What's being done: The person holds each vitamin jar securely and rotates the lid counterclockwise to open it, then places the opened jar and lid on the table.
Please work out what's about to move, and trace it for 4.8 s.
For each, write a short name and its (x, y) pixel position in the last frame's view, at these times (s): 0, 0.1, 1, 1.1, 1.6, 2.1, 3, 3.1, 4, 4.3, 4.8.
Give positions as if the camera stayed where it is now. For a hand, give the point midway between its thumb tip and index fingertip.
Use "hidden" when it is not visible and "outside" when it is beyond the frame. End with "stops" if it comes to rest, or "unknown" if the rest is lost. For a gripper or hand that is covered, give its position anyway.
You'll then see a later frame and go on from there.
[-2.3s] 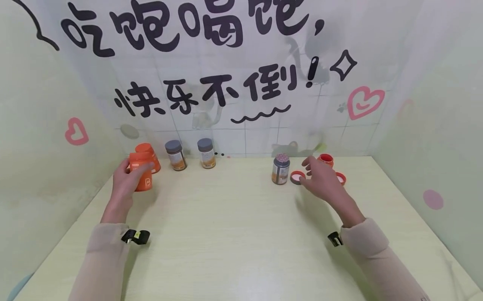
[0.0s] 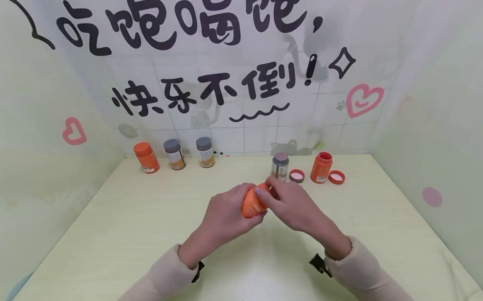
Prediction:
orange screw lid: (263, 191) (265, 192) (265, 196) (266, 195) (264, 200) (266, 198) (265, 199) (265, 199) (265, 203) stops
right hand: (254, 195) (256, 197) (256, 200) (256, 200) (257, 202) (257, 202) stops

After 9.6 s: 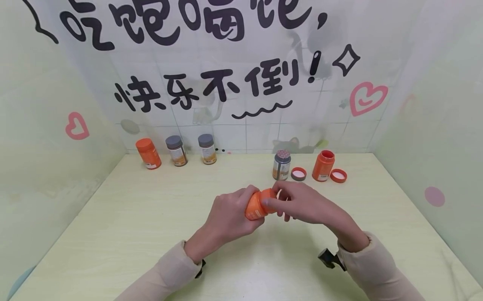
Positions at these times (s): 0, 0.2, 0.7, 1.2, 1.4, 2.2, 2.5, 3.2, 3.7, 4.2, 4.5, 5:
orange vitamin jar with foil seal: (254, 208) (254, 207) (251, 196) (241, 175) (240, 168) stops
orange screw lid: (269, 200) (269, 198) (278, 188) (286, 181) (287, 180) (286, 176) (280, 175) (258, 172) (254, 173) (260, 173) stops
left hand: (254, 206) (254, 206) (253, 198) (243, 170) (240, 162) (239, 162) (238, 165) (195, 171) (155, 168) (135, 163) (132, 155) (133, 151)
right hand: (262, 203) (260, 201) (269, 191) (276, 182) (277, 181) (276, 177) (269, 176) (250, 170) (249, 173) (252, 173) (254, 181) (264, 201)

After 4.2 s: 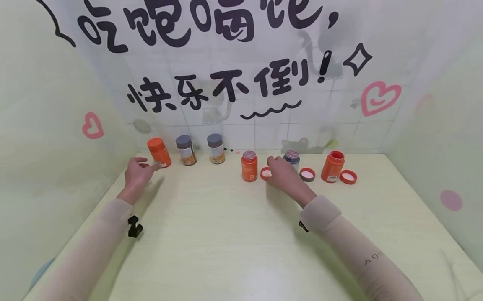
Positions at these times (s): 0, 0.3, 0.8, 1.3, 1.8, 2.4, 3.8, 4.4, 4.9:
orange vitamin jar: (161, 155) (161, 155) (161, 155) (162, 156) (162, 158) (168, 160) (263, 193) (276, 207) (279, 212)
orange screw lid: (155, 143) (155, 143) (155, 143) (156, 144) (156, 146) (168, 145) (273, 185) (287, 195) (292, 201)
left hand: (146, 162) (143, 154) (144, 150) (150, 150) (153, 150) (163, 149) (266, 196) (272, 209) (275, 207)
right hand: (260, 173) (262, 181) (273, 201) (277, 207) (279, 205) (279, 202) (273, 192) (273, 199) (281, 204)

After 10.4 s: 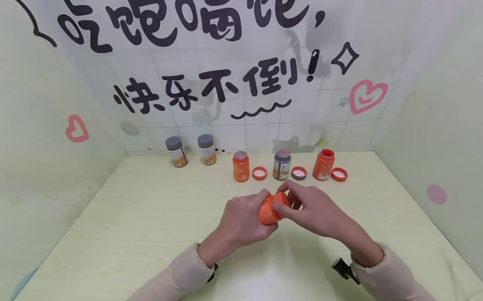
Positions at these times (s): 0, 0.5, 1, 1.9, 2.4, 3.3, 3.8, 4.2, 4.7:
orange vitamin jar: (267, 212) (268, 214) (268, 214) (273, 210) (277, 206) (311, 192) (329, 194) stops
orange screw lid: (281, 202) (281, 204) (283, 206) (302, 194) (330, 182) (354, 170) (360, 170) (366, 172) (359, 181)
left hand: (268, 212) (268, 213) (268, 213) (275, 213) (283, 209) (311, 187) (328, 188) stops
right hand: (268, 203) (268, 205) (268, 204) (287, 198) (316, 185) (340, 170) (346, 167) (350, 170) (344, 181)

